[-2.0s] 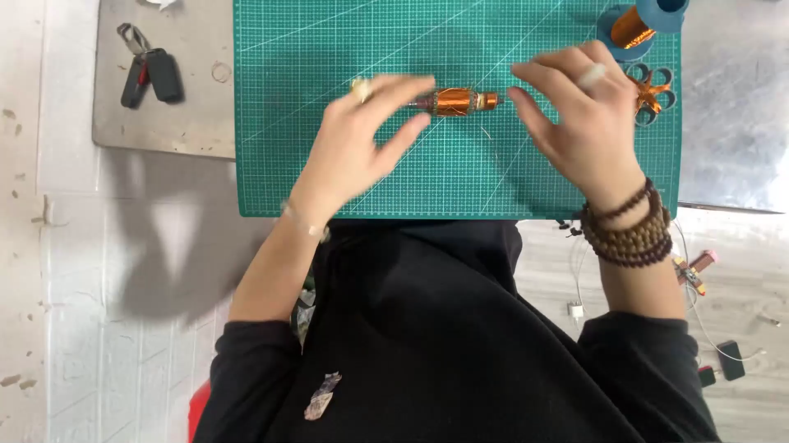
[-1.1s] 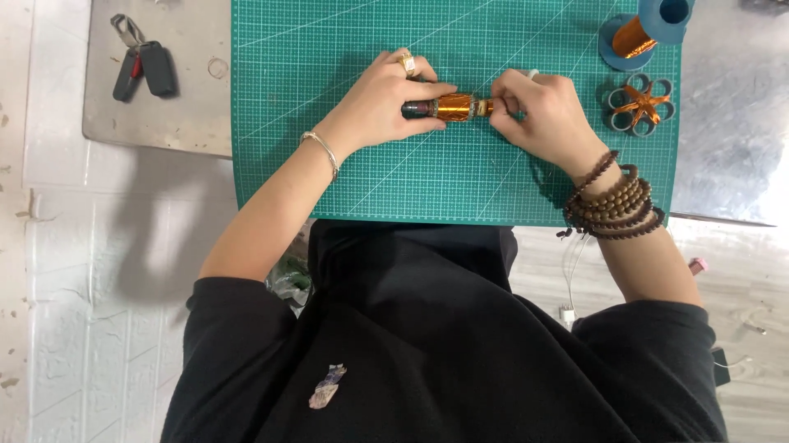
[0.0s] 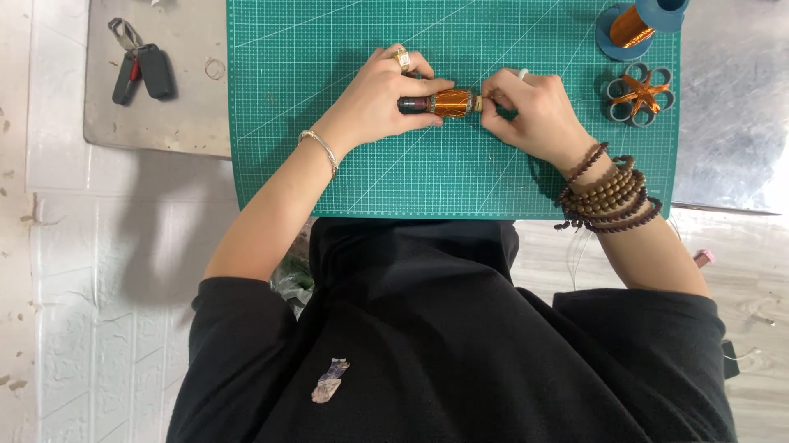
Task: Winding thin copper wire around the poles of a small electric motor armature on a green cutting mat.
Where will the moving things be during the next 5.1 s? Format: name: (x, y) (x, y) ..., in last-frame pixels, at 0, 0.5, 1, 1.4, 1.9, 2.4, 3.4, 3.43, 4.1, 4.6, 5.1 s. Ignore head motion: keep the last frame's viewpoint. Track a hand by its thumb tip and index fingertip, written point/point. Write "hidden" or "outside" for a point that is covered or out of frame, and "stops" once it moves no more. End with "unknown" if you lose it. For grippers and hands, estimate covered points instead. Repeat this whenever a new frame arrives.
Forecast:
thin copper wire strand: hidden hidden hidden hidden hidden hidden hidden hidden hidden (519, 47) (503, 24)
left hand: (437, 125)/(450, 87) (436, 127)/(449, 88) (436, 126)/(450, 90) (437, 127)/(451, 91) (438, 128)/(450, 90) (438, 127)/(451, 90) (440, 126)/(451, 91) (439, 126)/(451, 90) (439, 121)/(450, 87) (469, 34)/(475, 13) (493, 19)/(484, 27)
right hand: (488, 98)/(489, 98) (489, 99)/(490, 99) (485, 99)/(484, 99) (486, 102)/(487, 103) (482, 101)/(482, 104) (486, 102)/(485, 102) (478, 99)/(478, 100) (479, 98)/(480, 100) (578, 38)/(574, 48) (540, 44)/(543, 52) (516, 17)/(522, 32)

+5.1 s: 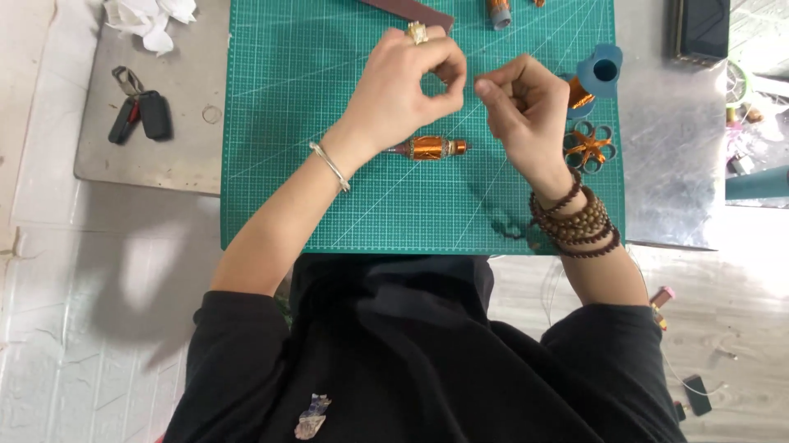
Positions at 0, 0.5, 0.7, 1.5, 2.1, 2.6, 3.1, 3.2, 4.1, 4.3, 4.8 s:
thin copper wire strand: (470, 86) (484, 80) (455, 81) (445, 97) (436, 99) (433, 77) (434, 72) (439, 71) (469, 131) hidden hidden
left hand: (462, 82)/(455, 88) (349, 43)/(353, 70) (424, 78)/(426, 49) (435, 99)/(433, 94) (429, 106)/(426, 104) (393, 71)/(391, 80) (384, 64)/(385, 71) (385, 65)/(384, 72) unknown
right hand: (481, 81)/(486, 92) (506, 78)/(510, 92) (469, 80)/(474, 88) (457, 91)/(463, 99) (446, 92)/(453, 97) (470, 80)/(478, 91) (486, 77)/(490, 85) (492, 75)/(496, 83) (522, 64)/(536, 76) (537, 51)/(544, 65) (479, 107)/(475, 102)

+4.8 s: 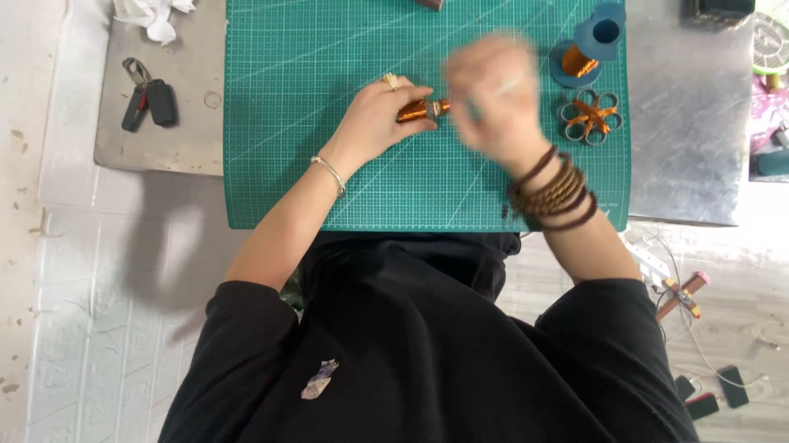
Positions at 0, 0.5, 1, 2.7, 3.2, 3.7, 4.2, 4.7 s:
thin copper wire strand: hidden hidden hidden hidden hidden hidden (542, 106) (484, 119)
left hand: (434, 128)/(431, 97) (425, 126)/(413, 102) (415, 116)/(406, 114) (420, 114)/(419, 110) (420, 112)/(417, 111) (418, 119)/(417, 116) (423, 115)/(423, 98) (461, 120)/(467, 113)
right hand: (460, 76)/(455, 71) (432, 103)/(432, 98) (425, 104)/(427, 101) outside (448, 170)/(456, 152) (454, 178)/(447, 176) (596, 104)/(584, 107) (513, 123)/(503, 121)

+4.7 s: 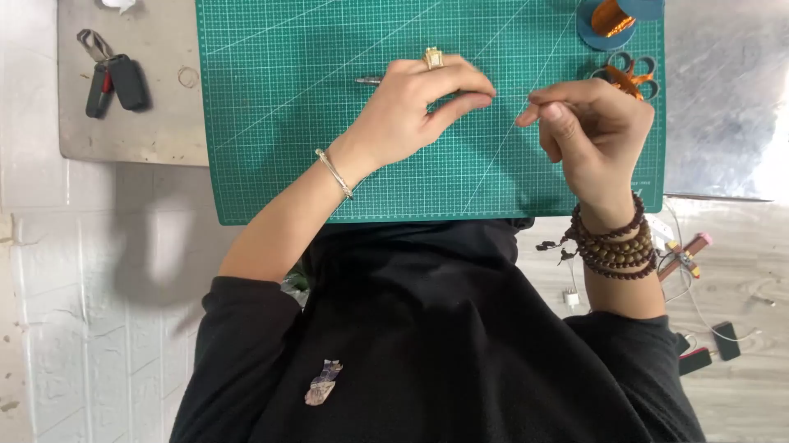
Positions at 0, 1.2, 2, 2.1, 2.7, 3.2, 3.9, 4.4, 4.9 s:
thin copper wire strand: (514, 97) (493, 92) (488, 93) (490, 94) (484, 95) (475, 88) (451, 59) (436, 60) (437, 69)
left hand: (487, 100)/(493, 90) (448, 45)/(454, 37) (440, 53)/(432, 57) (437, 49)/(430, 57) (432, 65)/(428, 55) (432, 53)/(432, 56) (435, 55)/(439, 50) (431, 60)/(426, 62) (425, 58)/(426, 63)
right hand: (551, 103)/(536, 98) (458, 48)/(451, 38) (458, 52)/(460, 61) (459, 55)/(460, 64) (460, 59)/(464, 69) (454, 56)/(457, 70) (457, 50)/(457, 65) (438, 70)/(438, 56) (441, 69)/(440, 76)

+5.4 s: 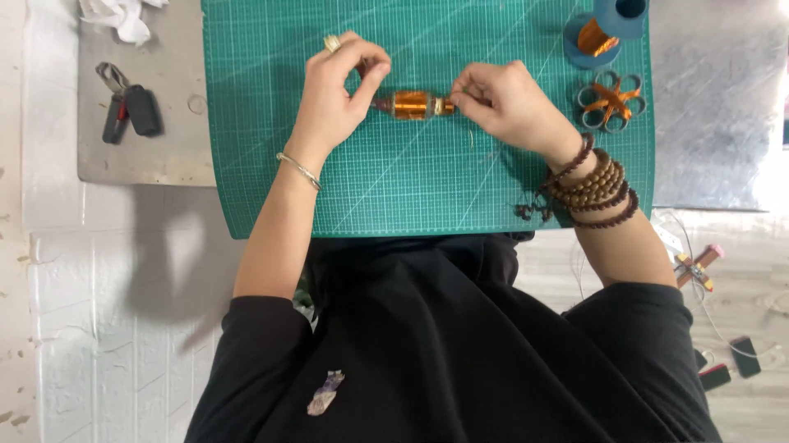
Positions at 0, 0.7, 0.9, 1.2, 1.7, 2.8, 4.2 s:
thin copper wire strand: (464, 121) (470, 134) (469, 137) (469, 136) (468, 138) (465, 149) (470, 141)
left hand: (388, 65)/(390, 70) (397, 81)/(396, 89) (401, 87)/(398, 90) (406, 101)/(401, 97) (409, 108)/(402, 98) stops
right hand: (451, 97)/(460, 104) (448, 99)/(456, 105) (448, 99)/(455, 104) (447, 101)/(455, 105) (446, 105)/(449, 109) (441, 108)/(444, 109) (448, 98)/(450, 97)

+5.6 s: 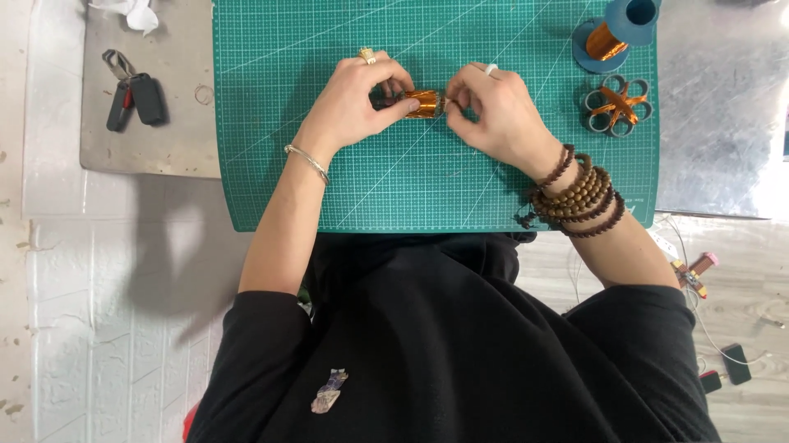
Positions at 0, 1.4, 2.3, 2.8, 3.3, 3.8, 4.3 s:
copper-wound motor armature: (423, 105) (419, 107) (420, 104) (418, 102) (420, 100) (445, 61) (446, 54)
thin copper wire strand: (469, 148) (467, 161) (461, 159) (458, 149) (462, 152) (489, 110) (490, 106)
left hand: (420, 106)/(412, 97) (416, 128)/(411, 100) (416, 125)/(414, 93) (417, 121)/(414, 92) (424, 119)/(421, 94) (446, 78)/(442, 51) (447, 69)/(449, 41)
right hand: (451, 105)/(451, 103) (459, 107)/(460, 105) (454, 110)/(454, 107) (450, 104)/(450, 106) (450, 102)/(452, 103) (474, 59)/(479, 60) (478, 55)/(480, 55)

